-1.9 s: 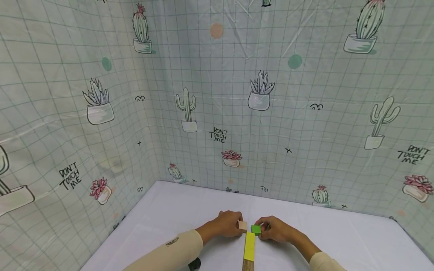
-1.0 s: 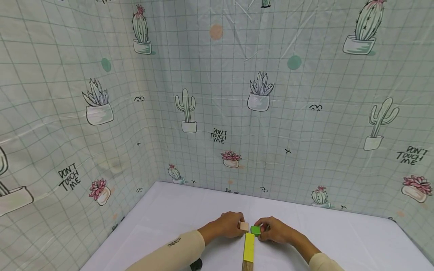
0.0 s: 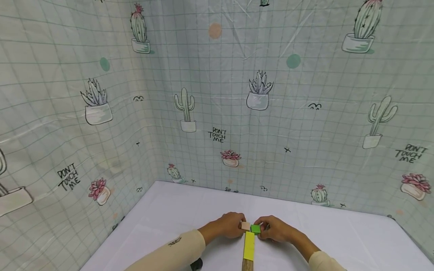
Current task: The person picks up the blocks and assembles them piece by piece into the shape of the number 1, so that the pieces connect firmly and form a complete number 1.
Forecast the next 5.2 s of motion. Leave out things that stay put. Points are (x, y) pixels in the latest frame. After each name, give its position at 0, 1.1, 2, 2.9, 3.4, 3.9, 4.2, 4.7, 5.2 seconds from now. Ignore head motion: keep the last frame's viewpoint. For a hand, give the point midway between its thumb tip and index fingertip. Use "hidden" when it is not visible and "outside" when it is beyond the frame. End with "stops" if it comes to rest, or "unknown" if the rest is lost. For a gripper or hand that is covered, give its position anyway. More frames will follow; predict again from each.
left hand: (246, 227) (246, 228) (246, 228) (242, 225) (234, 223) (228, 223) (223, 224) (217, 226) (212, 227)

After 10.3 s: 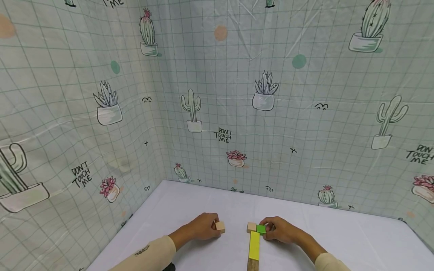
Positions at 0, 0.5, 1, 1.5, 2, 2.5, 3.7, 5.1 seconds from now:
plain light wooden cube: (220, 227) (221, 226) (223, 226) (226, 227) (228, 227) (230, 226) (235, 227) (238, 228)
left hand: (222, 229) (222, 228) (224, 228) (226, 228) (229, 228) (230, 228) (235, 229) (238, 229)

